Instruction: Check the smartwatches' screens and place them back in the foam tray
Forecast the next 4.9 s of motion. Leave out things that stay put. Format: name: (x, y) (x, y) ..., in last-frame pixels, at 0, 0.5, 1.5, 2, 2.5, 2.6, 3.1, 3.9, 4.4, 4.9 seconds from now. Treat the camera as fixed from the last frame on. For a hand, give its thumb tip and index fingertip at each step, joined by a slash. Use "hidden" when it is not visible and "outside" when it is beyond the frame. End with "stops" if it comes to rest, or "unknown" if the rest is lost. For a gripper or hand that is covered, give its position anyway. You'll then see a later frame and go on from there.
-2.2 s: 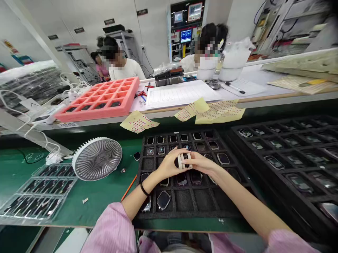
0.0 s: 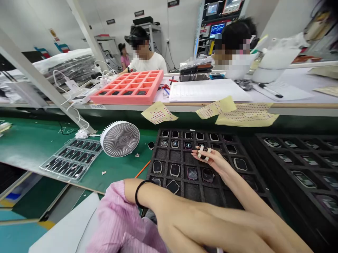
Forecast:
stack of silver smartwatches: (203, 153) (203, 152) (195, 156) (192, 152) (197, 158) stops
stack of smartwatches with yellow tab: (238, 161) (238, 161) (238, 161) (238, 161) (238, 162) (238, 163) (229, 156) (222, 159) (227, 157) (200, 171)
right hand: (198, 152)/(197, 148) (198, 152)/(197, 148) (191, 154)/(187, 153) (198, 150)/(196, 148) (236, 160)/(244, 165) (235, 161)/(243, 167) (227, 151)/(230, 150) (219, 155)/(218, 154) (230, 152)/(226, 149) (205, 158)/(197, 159)

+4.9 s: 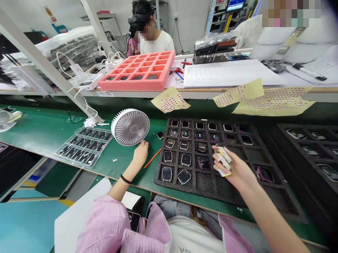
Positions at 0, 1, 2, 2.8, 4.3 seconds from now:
stack of smartwatches with yellow tab: (223, 161) (195, 169) (192, 178) (185, 175) (194, 174)
left hand: (146, 146)/(149, 145) (181, 164)/(183, 164) (184, 176)/(181, 170) (157, 149)/(159, 148) (187, 175)/(186, 175)
right hand: (222, 148)/(212, 148) (195, 155)/(188, 152) (187, 165)/(179, 163) (184, 162)/(179, 154) (190, 160)/(183, 151)

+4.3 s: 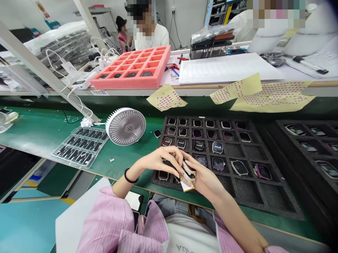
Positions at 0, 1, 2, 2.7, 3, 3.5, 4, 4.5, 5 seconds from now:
stack of smartwatches with yellow tab: (187, 175) (212, 138) (215, 139) (215, 137) (215, 137) (216, 137) (219, 133) (224, 130) (222, 131)
left hand: (181, 176)/(181, 175) (208, 143)/(212, 135) (215, 148)/(220, 133) (216, 152)/(220, 129) (216, 152)/(219, 129) (216, 151)/(220, 129) (216, 143)/(215, 133) (221, 141)/(215, 137) (224, 144)/(226, 127)
right hand: (185, 160)/(178, 150) (207, 137)/(215, 118) (214, 141)/(209, 134) (215, 140)/(212, 132) (215, 140)/(212, 133) (216, 138)/(212, 132) (219, 131)/(215, 131) (226, 126)/(220, 124) (223, 131)/(222, 129)

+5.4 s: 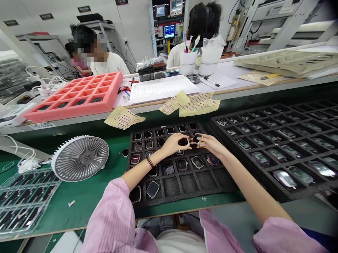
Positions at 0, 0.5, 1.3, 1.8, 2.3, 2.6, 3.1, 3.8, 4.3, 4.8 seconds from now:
orange pry stick: (121, 179) (121, 179) (121, 179) (121, 179) (115, 182) (122, 170) (126, 168) (124, 168) (116, 167) (112, 180)
silver smartwatch: (138, 136) (138, 136) (138, 136) (135, 137) (133, 138) (126, 153) (121, 160) (119, 161) (119, 168) (126, 152)
stack of smartwatches with yellow tab: (189, 141) (197, 144) (181, 153) stops
left hand: (191, 150)/(190, 139) (198, 150)/(196, 140) (153, 166)/(154, 165) (117, 190)/(120, 188) (111, 192)/(116, 189) (118, 180)/(126, 184) (124, 175)/(133, 173) (123, 172)/(133, 176) (121, 170)/(126, 177) (116, 180)/(115, 189)
right hand: (194, 138)/(193, 138) (198, 142)/(199, 142) (188, 142)/(184, 131) (135, 139)/(141, 138) (133, 136)/(137, 135) (124, 147)/(129, 150) (119, 154)/(126, 155) (120, 154)/(127, 157) (121, 159)/(125, 158) unknown

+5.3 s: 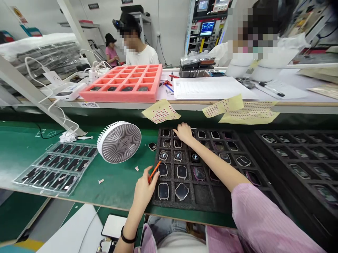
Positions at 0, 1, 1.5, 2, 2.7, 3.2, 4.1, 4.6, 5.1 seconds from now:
orange pry stick: (154, 171) (163, 156) (162, 158) (141, 160) (141, 166) (174, 156) (172, 157) (147, 161) (141, 167)
silver smartwatch: (176, 132) (168, 150) (167, 153) (172, 134) (176, 136) stops
silver smartwatch: (190, 135) (190, 135) (190, 135) (190, 135) (190, 135) (179, 149) (176, 154) (184, 133) (189, 137)
left hand: (155, 172)/(151, 168) (163, 161)/(168, 165) (161, 160)/(165, 168) (148, 160)/(149, 169) (143, 166)/(144, 166) (174, 157)/(177, 167) (170, 157)/(172, 168) (152, 160)/(151, 169) (144, 167)/(143, 171)
right hand: (172, 129)/(174, 129) (163, 142)/(165, 146) (161, 142)/(165, 148) (169, 130)/(169, 132) (185, 135)/(191, 135) (174, 142)/(178, 146) (172, 143)/(175, 151) (182, 129)/(183, 131) (197, 130)/(201, 134)

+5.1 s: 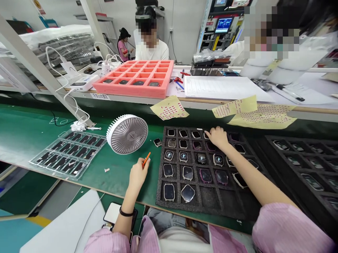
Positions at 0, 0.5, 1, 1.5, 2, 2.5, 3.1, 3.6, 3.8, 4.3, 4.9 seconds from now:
orange pry stick: (146, 160) (182, 153) (184, 154) (179, 151) (148, 158) (146, 158) (192, 156) (190, 156) (190, 157) (191, 157) (158, 157)
silver smartwatch: (208, 134) (193, 143) (189, 150) (188, 152) (208, 131) (209, 135) stops
silver smartwatch: (222, 137) (222, 137) (222, 137) (222, 137) (221, 137) (221, 136) (199, 151) (196, 152) (196, 154) (196, 155) (216, 132)
left hand: (148, 160)/(147, 164) (180, 156)/(182, 164) (183, 156)/(183, 167) (180, 153)/(179, 162) (151, 158)/(150, 166) (149, 157)/(148, 159) (190, 158)/(192, 168) (188, 158)/(190, 169) (188, 159)/(189, 170) (191, 159)/(191, 170) (163, 158)/(158, 166)
right hand: (203, 129)/(208, 134) (190, 136)/(189, 137) (183, 141)/(186, 147) (181, 144)/(183, 150) (203, 125)/(206, 129) (214, 131)/(221, 135) (193, 140)/(195, 145) (191, 142)/(192, 146) (190, 143)/(192, 147) (191, 143)/(191, 149) (209, 126)/(212, 131)

